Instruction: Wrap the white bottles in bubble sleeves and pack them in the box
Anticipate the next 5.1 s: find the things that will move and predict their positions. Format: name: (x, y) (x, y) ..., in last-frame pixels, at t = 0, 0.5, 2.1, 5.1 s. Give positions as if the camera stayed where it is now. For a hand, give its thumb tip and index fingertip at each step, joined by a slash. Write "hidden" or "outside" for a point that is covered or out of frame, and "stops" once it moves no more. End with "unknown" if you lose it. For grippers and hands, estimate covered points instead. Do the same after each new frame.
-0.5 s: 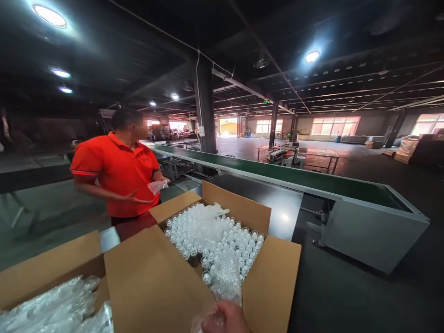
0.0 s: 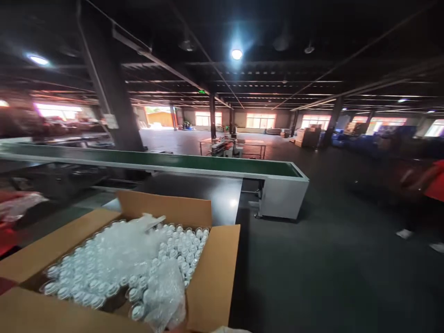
bubble wrap sleeve: (165, 294) (165, 294) (188, 281) outside

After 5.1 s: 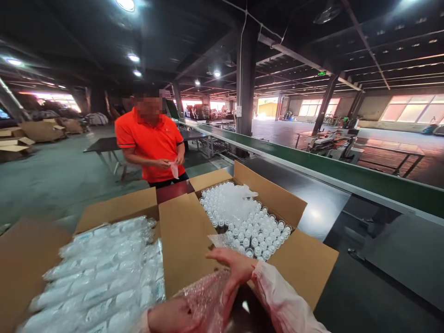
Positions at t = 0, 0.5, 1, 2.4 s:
white bottle in bubble sleeve: (208, 301) (198, 283) (202, 305) (155, 240)
bubble wrap sleeve: (205, 298) (194, 279) (202, 302) (155, 240)
bubble wrap sleeve: (225, 242) (225, 242) (225, 242) (212, 239)
right hand: (218, 313)/(205, 266) (217, 268)/(210, 279) (212, 293)/(210, 281) (214, 262)/(215, 261)

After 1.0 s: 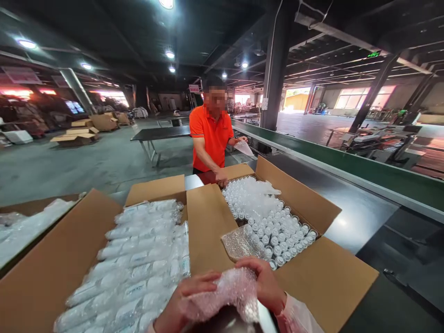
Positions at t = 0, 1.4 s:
white bottle in bubble sleeve: (225, 294) (183, 223)
bubble wrap sleeve: (225, 291) (183, 223)
bubble wrap sleeve: (241, 243) (234, 232)
left hand: (209, 299)/(216, 290) (185, 224)/(182, 225)
right hand: (235, 285)/(233, 273) (235, 255)/(236, 253)

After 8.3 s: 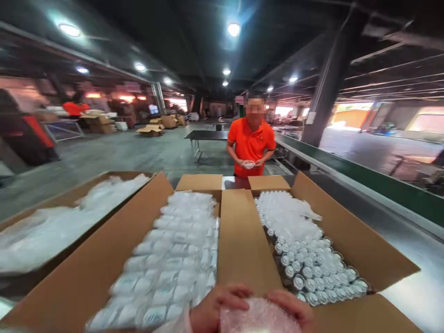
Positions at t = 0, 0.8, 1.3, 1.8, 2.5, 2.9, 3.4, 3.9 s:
white bottle in bubble sleeve: (257, 318) (211, 239) (213, 222) (211, 227) stops
bubble wrap sleeve: (257, 316) (211, 239) (213, 222) (211, 227) stops
white bottle: hidden hidden hidden hidden hidden (277, 239) (253, 277) (258, 291)
bubble wrap sleeve: hidden hidden hidden hidden (291, 224) (302, 240) (267, 266) (265, 268)
left hand: outside/(249, 320) (209, 251)/(208, 244) (216, 230)/(215, 226) (192, 230)/(188, 223) (276, 247)/(277, 246) (274, 242)/(275, 237) (255, 285)/(258, 272) (257, 302)/(258, 274)
right hand: (269, 314)/(265, 300) (224, 251)/(229, 247) (245, 287)/(243, 291) unknown

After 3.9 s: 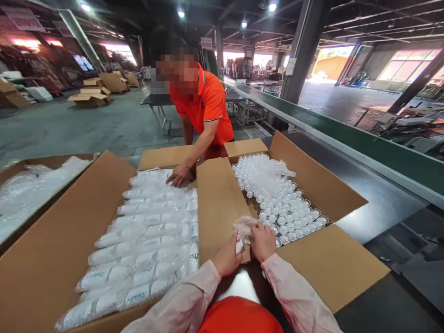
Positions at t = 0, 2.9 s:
white bottle: (239, 246) (226, 255)
bubble wrap sleeve: (245, 227) (231, 240)
left hand: (239, 255)/(239, 233) (242, 249)/(244, 258)
right hand: (254, 233)/(251, 231) (220, 276)/(214, 263)

